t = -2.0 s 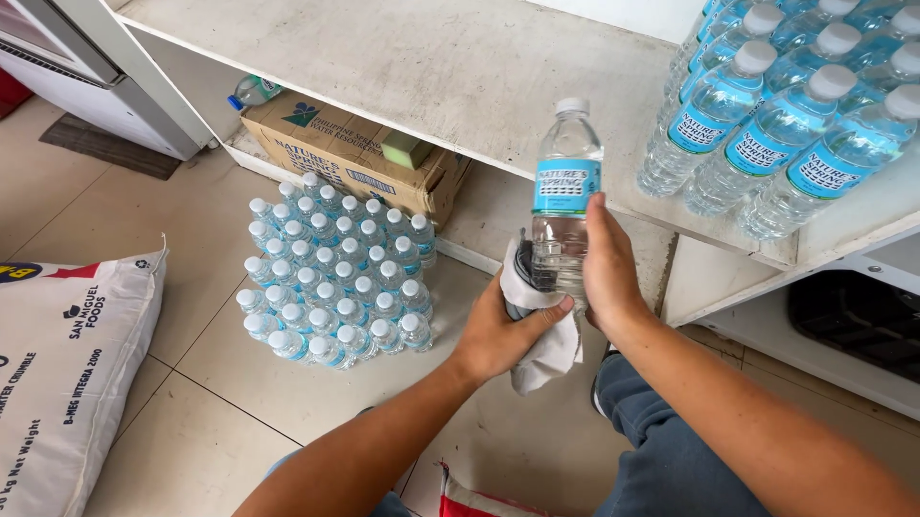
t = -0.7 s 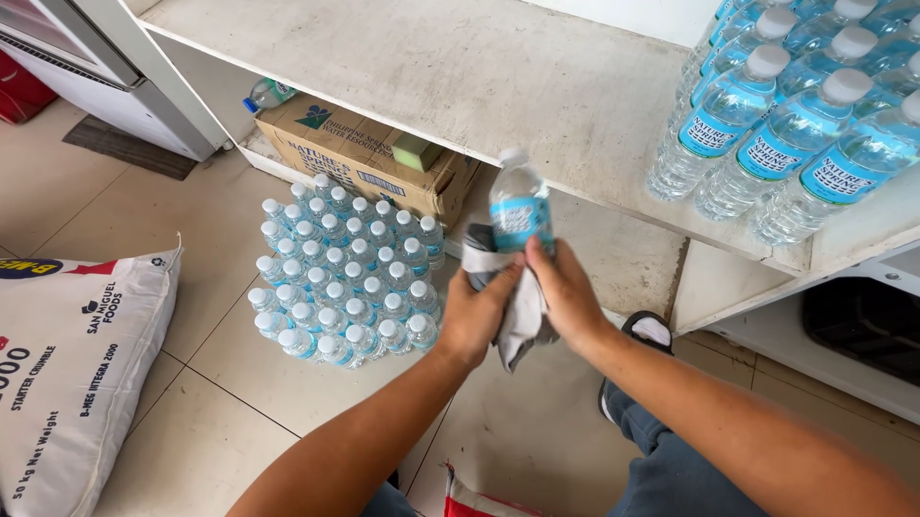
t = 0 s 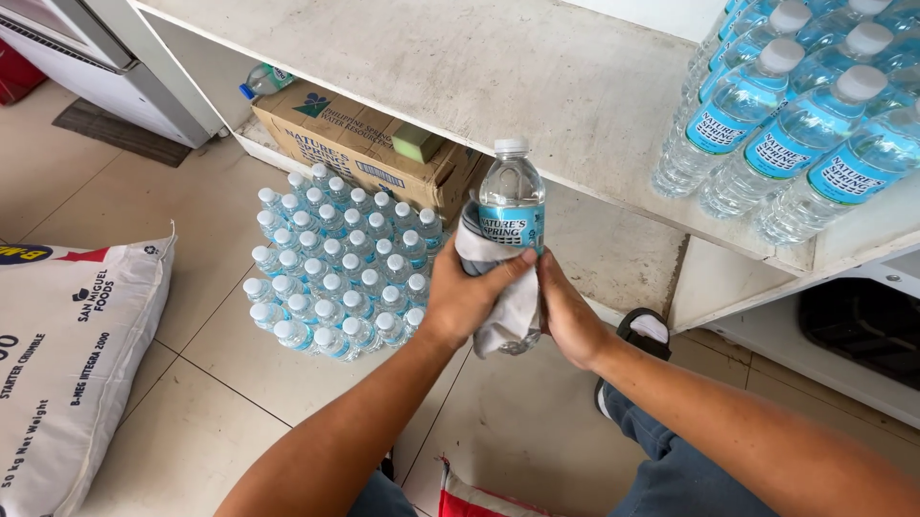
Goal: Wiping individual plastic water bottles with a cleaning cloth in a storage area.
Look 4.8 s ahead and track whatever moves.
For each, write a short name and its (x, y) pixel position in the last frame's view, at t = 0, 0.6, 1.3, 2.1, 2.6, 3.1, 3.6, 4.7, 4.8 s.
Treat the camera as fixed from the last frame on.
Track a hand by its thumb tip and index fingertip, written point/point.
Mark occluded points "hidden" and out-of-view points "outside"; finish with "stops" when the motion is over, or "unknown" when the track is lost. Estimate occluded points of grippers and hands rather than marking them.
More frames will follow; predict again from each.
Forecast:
small water bottle with blue label: (510, 241) (488, 291) (575, 183) (504, 267) (609, 171) (588, 185) (540, 248) (571, 214) (552, 241)
grey and white cleaning cloth: (503, 287) (448, 241) (538, 282) (447, 213) (575, 355) (546, 289) (501, 235) (548, 292) (530, 273)
left hand: (550, 261)/(508, 237) (454, 194)/(446, 215) (563, 302)/(550, 258) (477, 217)/(454, 166) (542, 365)/(596, 334) (540, 294)/(590, 267) (487, 239)/(528, 196) (535, 302)/(590, 272) (523, 282)/(566, 243)
right hand: (548, 255)/(509, 247) (488, 285)/(480, 255) (618, 180)/(559, 197) (523, 253)/(502, 281) (660, 179)/(606, 183) (637, 181)/(581, 198) (583, 234)/(534, 254) (614, 212)/(553, 219) (592, 239)/(545, 232)

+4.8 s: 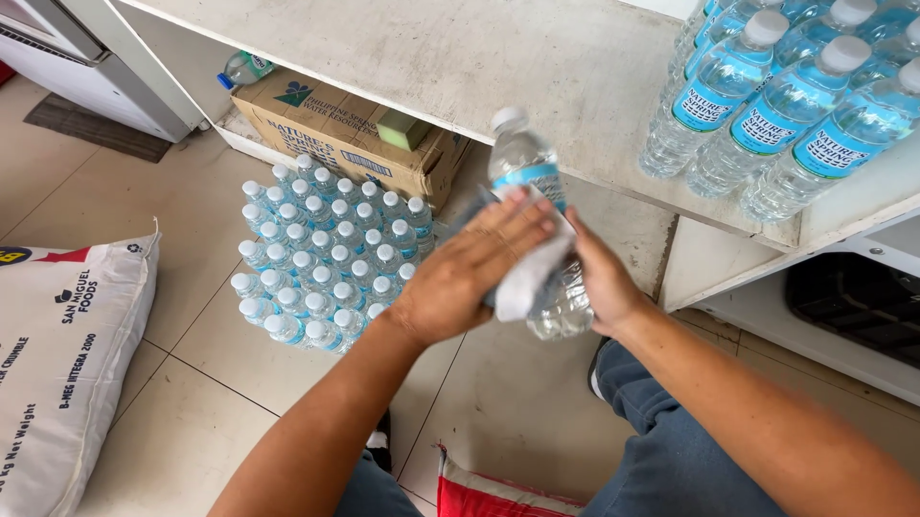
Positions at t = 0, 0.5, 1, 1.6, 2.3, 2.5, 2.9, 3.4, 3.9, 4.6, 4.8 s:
small water bottle with blue label: (539, 223) (549, 220) (576, 193) (543, 224) (533, 235) (507, 259) (551, 208) (555, 221) (516, 256) (527, 245) (510, 265)
grey and white cleaning cloth: (517, 256) (523, 260) (546, 279) (520, 256) (482, 237) (436, 211) (514, 267) (536, 273) (483, 222) (493, 219) (469, 209)
left hand: (510, 265)/(552, 223) (511, 285)/(537, 211) (544, 278)/(590, 265) (504, 278)/(538, 210) (492, 258)/(484, 199) (453, 223)/(444, 196) (527, 303)/(529, 257) (537, 287)/(571, 252) (475, 254)/(483, 168) (491, 241)/(515, 188) (485, 233)/(473, 156)
right hand: (580, 219)/(532, 213) (584, 208)/(522, 211) (618, 189)/(561, 202) (575, 204)/(529, 210) (559, 219)/(532, 215) (531, 245)/(511, 223) (574, 194)/(555, 190) (591, 199)/(540, 211) (530, 235)/(510, 235) (551, 200)/(502, 226) (524, 240)/(487, 234)

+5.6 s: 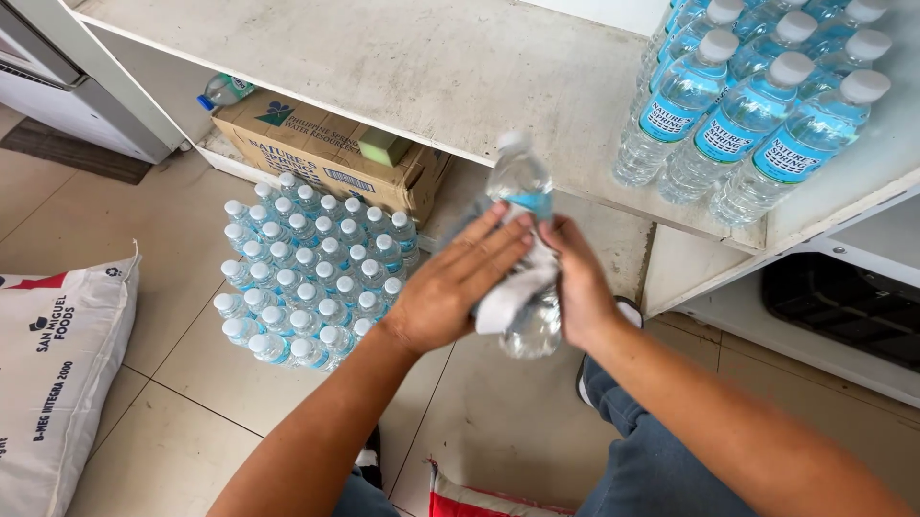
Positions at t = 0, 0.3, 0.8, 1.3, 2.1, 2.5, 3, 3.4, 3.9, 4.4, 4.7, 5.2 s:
small water bottle with blue label: (525, 244) (488, 287) (572, 193) (493, 289) (503, 289) (520, 242) (562, 211) (510, 269) (553, 214) (529, 266) (501, 280) (575, 215)
grey and white cleaning cloth: (507, 270) (449, 230) (536, 301) (447, 231) (470, 243) (503, 275) (542, 317) (475, 238) (537, 302) (509, 270) (460, 243) (547, 309)
left hand: (506, 275)/(530, 238) (461, 256)/(443, 176) (536, 316)/(565, 283) (463, 250)/(448, 175) (482, 267)/(486, 197) (514, 310)/(521, 237) (549, 342)/(571, 306) (483, 271)/(478, 190) (518, 347)/(553, 267) (512, 290)/(529, 238) (473, 269)/(468, 199) (547, 337)/(570, 289)
right hand: (544, 225)/(522, 221) (499, 264)/(492, 246) (622, 170)/(560, 197) (512, 264)/(481, 266) (511, 257)/(482, 252) (551, 207)/(520, 225) (600, 170)/(549, 197) (518, 235)/(485, 237) (593, 189)/(554, 214) (553, 239)/(519, 238) (515, 249)/(481, 259) (619, 182)/(570, 192)

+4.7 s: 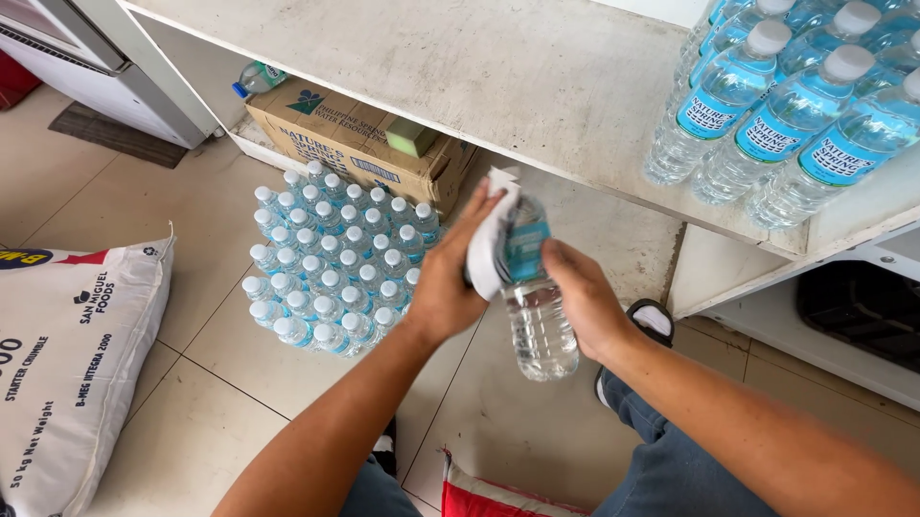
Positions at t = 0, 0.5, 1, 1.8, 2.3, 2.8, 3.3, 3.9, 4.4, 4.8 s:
small water bottle with blue label: (529, 276) (610, 212) (584, 235) (599, 212) (552, 258) (553, 244) (608, 194) (556, 257) (544, 262) (615, 190)
grey and white cleaning cloth: (490, 236) (577, 307) (550, 296) (569, 313) (522, 255) (538, 278) (572, 317) (515, 242) (504, 220) (577, 298)
left hand: (501, 263)/(501, 191) (576, 336)/(604, 288) (562, 328)/(574, 259) (576, 352)/(594, 290) (535, 279)/(543, 221) (551, 313)/(566, 248) (573, 325)/(615, 315) (525, 257)/(546, 225) (496, 261)/(509, 176) (562, 313)/(606, 271)
right hand: (545, 245)/(509, 253) (659, 180)/(605, 189) (626, 209)/(578, 223) (628, 184)/(599, 204) (577, 228)/(544, 225) (587, 219)/(562, 223) (655, 173)/(604, 189) (580, 228)/(544, 227) (568, 229)/(534, 219) (680, 163)/(611, 172)

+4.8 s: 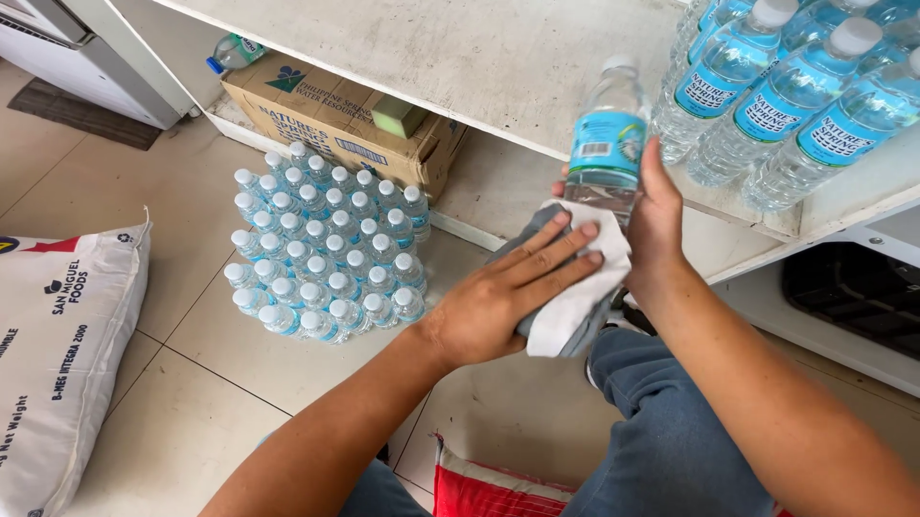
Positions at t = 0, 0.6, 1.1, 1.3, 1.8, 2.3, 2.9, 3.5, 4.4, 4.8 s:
small water bottle with blue label: (605, 169) (556, 236) (553, 222) (590, 185) (576, 199) (533, 242) (600, 199) (538, 259) (569, 206) (539, 250)
grey and white cleaning cloth: (568, 280) (525, 231) (526, 243) (571, 289) (553, 263) (482, 219) (567, 301) (490, 212) (547, 265) (486, 220)
left hand: (553, 296)/(597, 252) (525, 246)/(553, 214) (527, 275)/(535, 194) (561, 315)/(597, 256) (555, 288)/(583, 248) (520, 264)/(498, 161) (583, 321)/(618, 310) (511, 234)/(499, 153) (569, 285)/(602, 274) (502, 260)/(488, 166)
right hand: (671, 140)/(600, 151) (596, 210)/(550, 200) (586, 195)/(551, 196) (641, 152)/(584, 164) (622, 180)/(561, 170) (557, 202)/(518, 207) (657, 148)/(588, 166) (556, 203)/(514, 223) (606, 191)/(574, 199) (565, 190)/(523, 193)

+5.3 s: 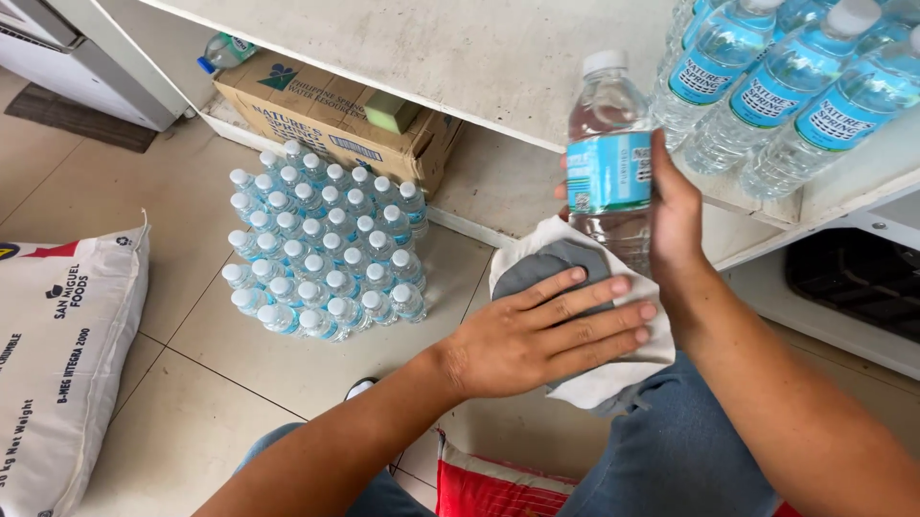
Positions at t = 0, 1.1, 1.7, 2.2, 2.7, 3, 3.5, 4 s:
small water bottle with blue label: (609, 195) (606, 175) (565, 232) (552, 241) (608, 190) (555, 248) (550, 240) (594, 198)
grey and white cleaning cloth: (578, 313) (567, 305) (533, 258) (515, 241) (572, 298) (524, 238) (504, 240) (564, 290)
left hand: (596, 330)/(649, 327) (573, 338)/(618, 311) (544, 299)/(537, 191) (527, 283)/(518, 179) (585, 314)/(631, 301) (540, 267)/(571, 230) (511, 286)/(491, 174) (566, 322)/(623, 298)
right hand: (658, 122)/(592, 137) (658, 134)/(617, 138) (588, 181)/(556, 182) (580, 180)/(546, 190) (657, 131)/(603, 135) (598, 191)/(553, 186) (587, 169)/(544, 175) (648, 150)/(603, 160)

